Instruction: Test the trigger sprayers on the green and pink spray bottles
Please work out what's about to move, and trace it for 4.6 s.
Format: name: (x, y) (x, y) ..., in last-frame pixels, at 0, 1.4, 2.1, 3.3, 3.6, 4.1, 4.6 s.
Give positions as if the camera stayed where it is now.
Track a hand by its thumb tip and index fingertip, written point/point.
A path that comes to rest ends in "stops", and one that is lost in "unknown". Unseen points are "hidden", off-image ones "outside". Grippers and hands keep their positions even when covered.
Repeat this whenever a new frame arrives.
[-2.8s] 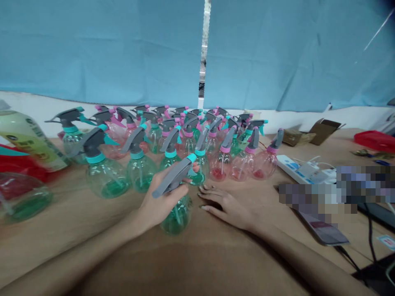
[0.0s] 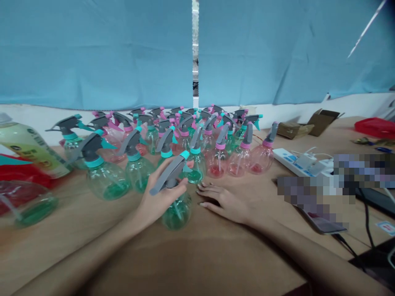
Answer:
green spray bottle with grey and teal trigger: (175, 200) hidden (60, 200) (54, 188) stops
green spray bottle with grey and teal trigger: (104, 172) (104, 172) (102, 185) (97, 250) (142, 240) (169, 223) (169, 212)
right hand: (203, 206)/(195, 193) (154, 213)/(154, 207) (80, 188)/(110, 163) (75, 262)/(109, 211) (114, 267)/(151, 207) (184, 250)/(184, 204) (193, 234)/(186, 199)

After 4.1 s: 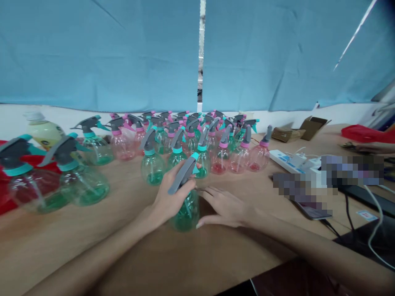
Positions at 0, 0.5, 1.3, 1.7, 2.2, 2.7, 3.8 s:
green spray bottle with grey and teal trigger: (185, 203) (185, 194) (181, 191) stops
left hand: (194, 180)/(199, 169) (189, 176)/(197, 160) (190, 177)/(199, 165) (190, 177)/(194, 170) (187, 176)/(194, 172) (188, 175)/(194, 169) (189, 175)/(196, 163)
right hand: (197, 226)/(194, 192) (202, 218)/(194, 190) (201, 205)/(194, 188) stops

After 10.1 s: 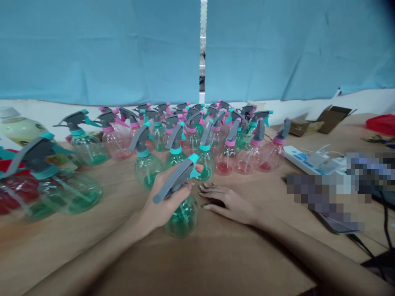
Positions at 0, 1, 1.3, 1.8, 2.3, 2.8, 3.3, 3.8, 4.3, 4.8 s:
left hand: (191, 184)/(200, 170) (188, 183)/(198, 178) (189, 183)/(195, 183) (192, 183)/(201, 169) stops
right hand: (207, 210)/(198, 195) (206, 210)/(198, 196) (207, 210)/(198, 195) (206, 210)/(197, 195) (207, 210)/(198, 195) (207, 210)/(199, 195) (207, 210)/(199, 195) (207, 209)/(199, 195) (207, 209)/(198, 197) (227, 222)/(216, 204)

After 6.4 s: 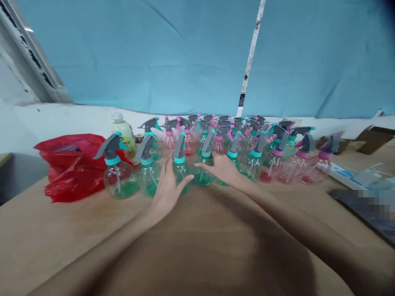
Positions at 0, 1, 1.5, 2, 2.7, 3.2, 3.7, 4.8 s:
green spray bottle with grey and teal trigger: (204, 165) (210, 183) (219, 202) (234, 206) (254, 197) (251, 197) stops
left hand: (191, 174)/(174, 155) (198, 220)/(193, 195) (232, 196)/(218, 164) (246, 185)/(251, 170) (264, 180)/(269, 168) (262, 181)/(264, 179) (265, 176)/(264, 168) (263, 177)/(262, 169)
right hand: (196, 164)/(209, 160) (204, 184)/(213, 170) (214, 206)/(219, 189) (233, 237)/(222, 185) (272, 206)/(259, 190) (267, 203)/(255, 188) stops

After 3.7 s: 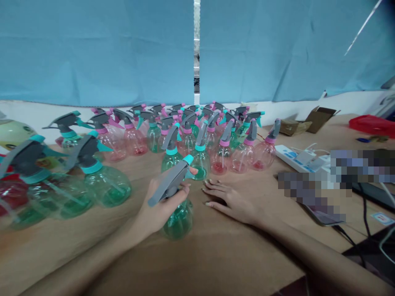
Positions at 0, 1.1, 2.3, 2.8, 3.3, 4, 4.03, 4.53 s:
left hand: (188, 185)/(194, 172) (187, 186)/(193, 173) (183, 192)/(189, 188) (187, 187)/(191, 182) (187, 186)/(194, 184) (188, 185)/(194, 186) (188, 185)/(194, 185) (188, 185)/(192, 188)

